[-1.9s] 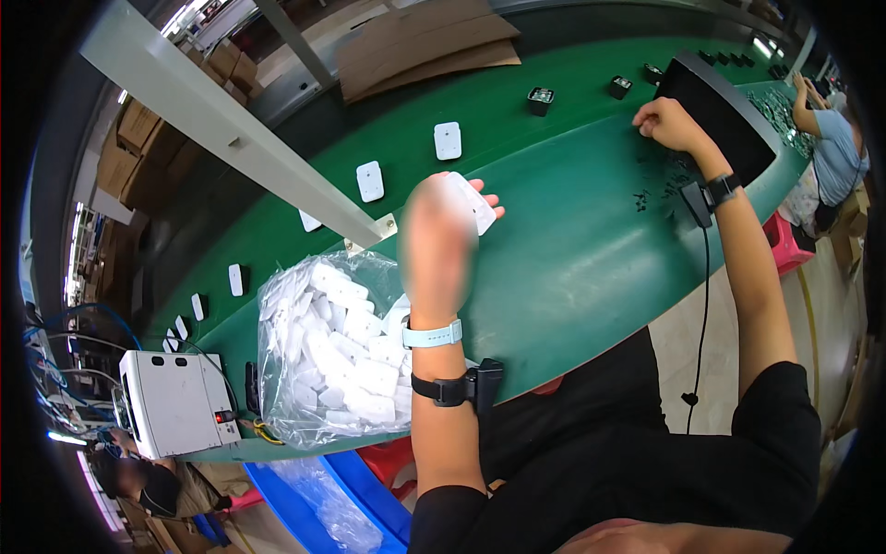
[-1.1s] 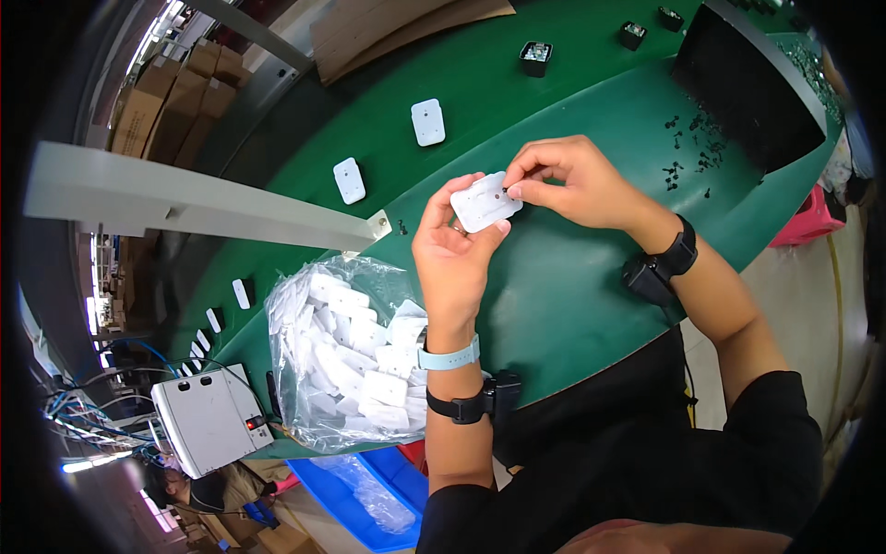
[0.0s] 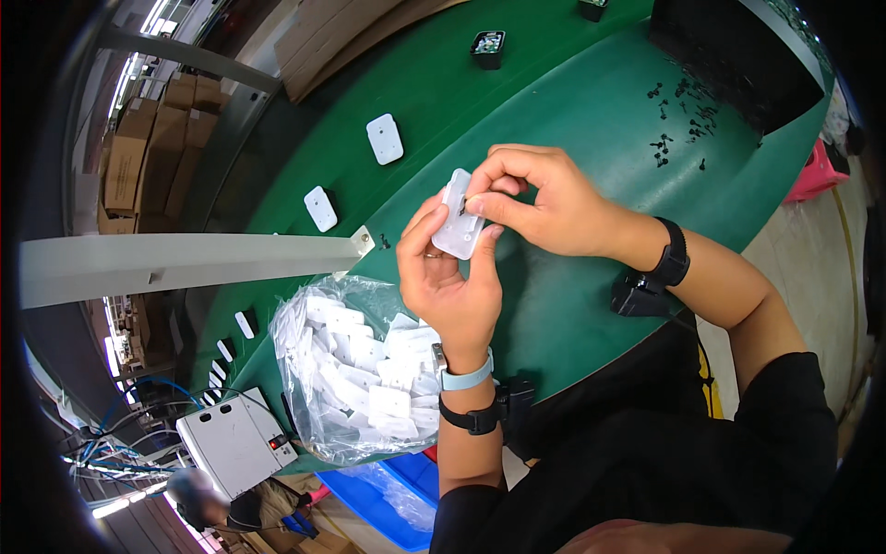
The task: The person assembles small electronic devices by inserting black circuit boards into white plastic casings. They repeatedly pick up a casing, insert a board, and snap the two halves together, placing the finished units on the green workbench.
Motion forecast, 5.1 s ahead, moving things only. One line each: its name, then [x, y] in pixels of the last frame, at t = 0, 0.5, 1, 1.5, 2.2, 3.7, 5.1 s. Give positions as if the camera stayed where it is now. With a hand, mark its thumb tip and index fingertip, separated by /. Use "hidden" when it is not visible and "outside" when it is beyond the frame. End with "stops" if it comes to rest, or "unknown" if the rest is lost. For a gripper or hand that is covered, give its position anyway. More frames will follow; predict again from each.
white plastic cover: [460, 215] [458, 215] [464, 218] [413, 199] [439, 201] [466, 198] [485, 217]
black casing with circuit board: [487, 48] [487, 48] [487, 48] [492, 107] [496, 199] [498, 192] hidden
small black button piece: [465, 205] [468, 210] [471, 215] [410, 193] [437, 192] [472, 194] hidden
left hand: [493, 228]/[441, 204] [488, 230]/[433, 202] [462, 218]/[462, 202] [408, 204]/[416, 183] [411, 212]/[435, 172] [444, 210]/[447, 171] [499, 219]/[490, 186]
right hand: [477, 206]/[479, 200] [468, 196]/[464, 183] [481, 217]/[470, 202] [477, 68]/[468, 46] [503, 183]/[493, 153] [504, 166]/[476, 140] [513, 218]/[515, 208]

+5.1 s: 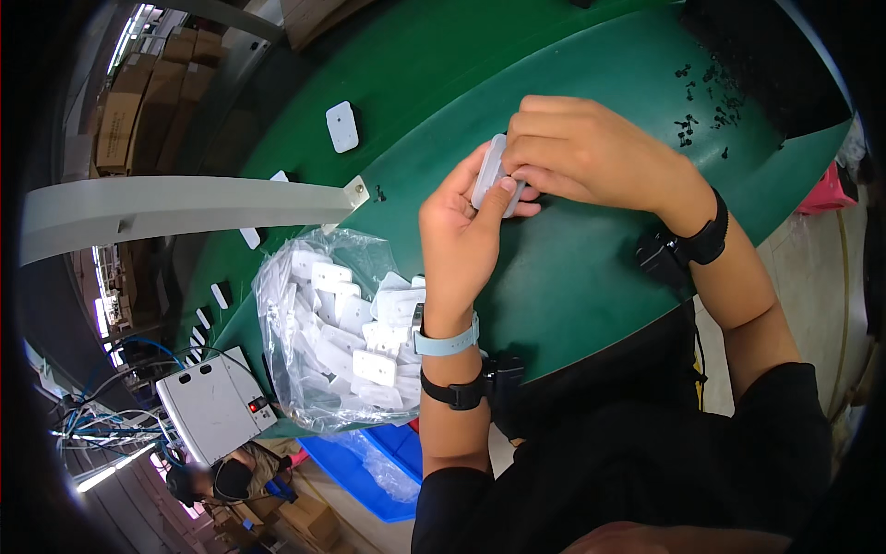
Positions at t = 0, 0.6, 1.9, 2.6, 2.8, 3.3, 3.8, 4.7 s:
white plastic cover: [494, 175] [483, 172] [508, 163] [440, 172] [433, 168] [450, 164] [478, 153] [422, 181]
black casing with circuit board: hidden hidden hidden [524, 146] [514, 150] [514, 143] [510, 145] [468, 189]
small black button piece: hidden hidden [496, 161] [433, 159] [426, 153] [449, 148] [470, 142] hidden
left hand: [510, 178]/[502, 142] [506, 170]/[494, 131] [494, 167]/[492, 147] [427, 168]/[437, 156] [429, 161]/[440, 148] [424, 162]/[455, 133] [454, 156]/[463, 123] [486, 160]/[445, 134]
right hand: [527, 177]/[531, 166] [514, 160]/[523, 147] [512, 166]/[499, 142] [546, 142]/[521, 96] [540, 177]/[510, 129] [526, 130]/[504, 107] [518, 137]/[506, 111] [483, 150]/[469, 118]

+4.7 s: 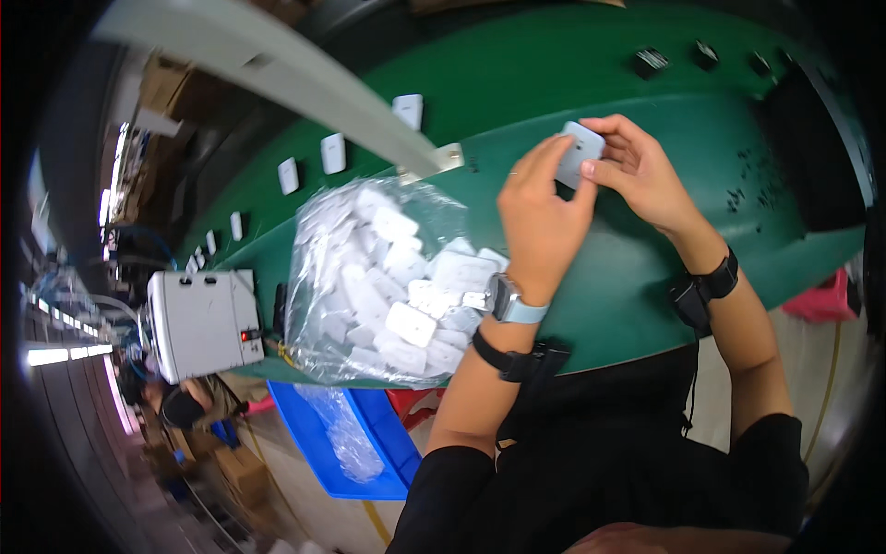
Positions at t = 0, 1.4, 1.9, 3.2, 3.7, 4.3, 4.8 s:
white plastic cover: [579, 154] [569, 83] stops
white plastic cover: hidden hidden [513, 216] [536, 165] [540, 159] [559, 162] [548, 166]
left hand: [586, 168]/[564, 134] [486, 268]/[454, 224] [538, 216]/[513, 168] [527, 146]/[530, 135] [551, 165]/[536, 135] [573, 169]/[559, 140] [564, 176]/[530, 143]
right hand: [586, 159]/[580, 130] [752, 255]/[753, 251] [757, 224]/[757, 221] [753, 221]/[753, 210] [758, 504]/[775, 520] unknown

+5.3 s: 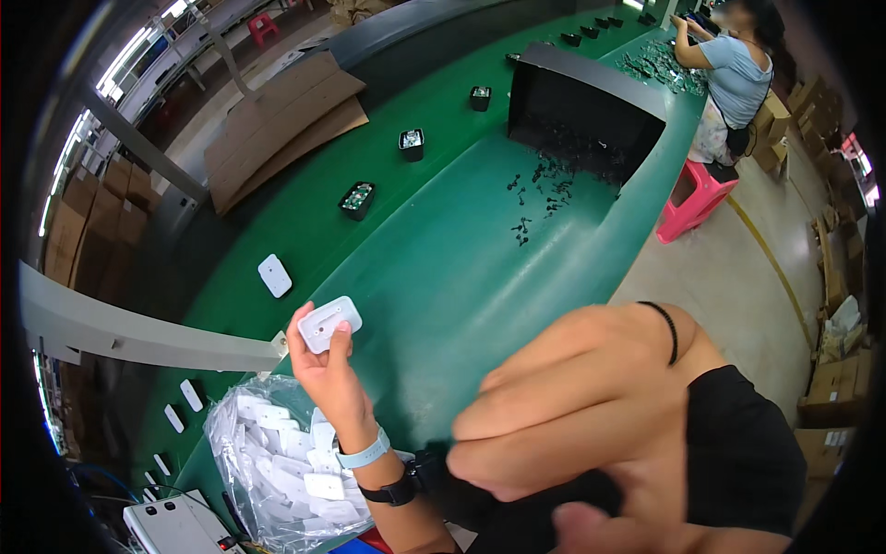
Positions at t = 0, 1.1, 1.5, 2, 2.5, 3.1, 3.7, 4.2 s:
white plastic cover: [330, 324] [367, 312] [363, 315] [361, 317] [324, 320] [326, 323] [333, 318] [340, 316]
black casing with circuit board: [357, 199] [357, 199] [357, 199] [357, 199] [330, 225] [384, 267] [364, 279] [366, 288]
small black button piece: hidden [363, 307] [366, 311] [365, 312] [323, 315] [322, 320] [330, 313] [335, 310]
left hand: [340, 323]/[311, 303] [377, 320]/[349, 295] [365, 320]/[351, 300] [364, 320]/[357, 310] [321, 319]/[317, 308] [324, 326]/[323, 306] [313, 326]/[321, 294] [322, 325]/[315, 291]
right hand: [550, 472]/[506, 474] [378, 303]/[378, 284] [374, 304]/[372, 277] [371, 302]/[362, 279] [340, 239]/[331, 219] [373, 265]/[349, 256] [379, 266]/[368, 253] [374, 284]/[372, 262]

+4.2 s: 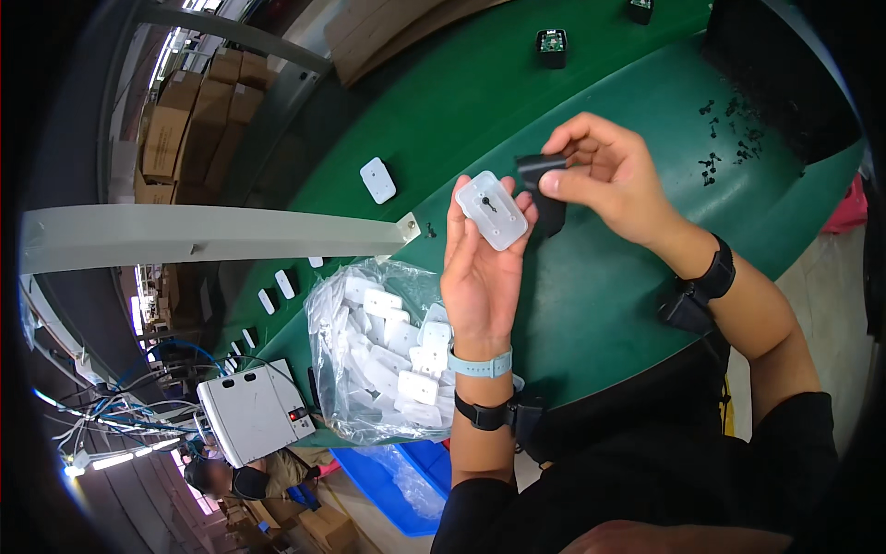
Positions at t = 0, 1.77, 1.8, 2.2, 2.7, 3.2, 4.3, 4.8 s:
white plastic cover: [491, 211] [517, 220] [515, 221] [505, 220] [527, 217] [524, 218] [459, 213] [466, 198]
black casing with circuit board: [543, 191] [576, 216] [576, 216] [576, 216] hidden hidden [563, 198] [549, 171]
small black button piece: [487, 202] [531, 216] [529, 217] [505, 215] hidden hidden [455, 208] [462, 192]
left hand: [467, 219]/[464, 175] [526, 221]/[513, 189] [524, 221]/[512, 191] [500, 224]/[496, 198] [530, 219]/[528, 198] [529, 222]/[531, 198] [455, 219]/[458, 199] [441, 217]/[457, 178]
right hand: [546, 184]/[547, 155] [546, 222]/[554, 208] [544, 222]/[551, 207] [571, 214]/[554, 167] [542, 216]/[526, 185] [537, 215]/[524, 194] [575, 223]/[548, 183] [560, 202]/[541, 166]

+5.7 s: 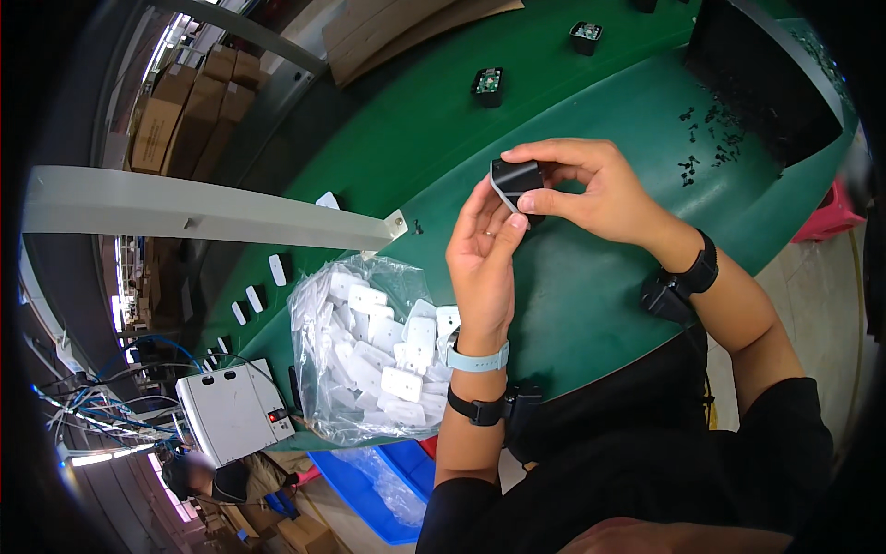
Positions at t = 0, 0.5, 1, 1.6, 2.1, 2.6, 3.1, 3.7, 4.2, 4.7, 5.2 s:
white plastic cover: [503, 195] [505, 192] [509, 194] [515, 202] [517, 203] [513, 199] [498, 201] [493, 197] [520, 195] [547, 194] [483, 83]
black casing with circuit board: [519, 184] [523, 186] [529, 190] [536, 196] [534, 190] [532, 191] [520, 197] [514, 191] [510, 188] [519, 200] hidden
left hand: [518, 218]/[492, 174] [530, 218]/[499, 178] [533, 224]/[501, 181] [535, 233]/[504, 194] [536, 229]/[501, 199] [536, 228]/[506, 198] [517, 230]/[499, 201] [524, 222]/[504, 190] [513, 212]/[503, 185] [502, 209]/[512, 196] [501, 213]/[489, 201]
right hand: [526, 202]/[509, 158] [531, 202]/[508, 157] [536, 219]/[516, 162] [543, 214]/[518, 168] [542, 215]/[527, 152] [539, 210]/[527, 156] [531, 219]/[519, 165] [527, 217]/[520, 164] [528, 198]/[513, 152] [542, 202]/[512, 161] [482, 100]/[486, 62]

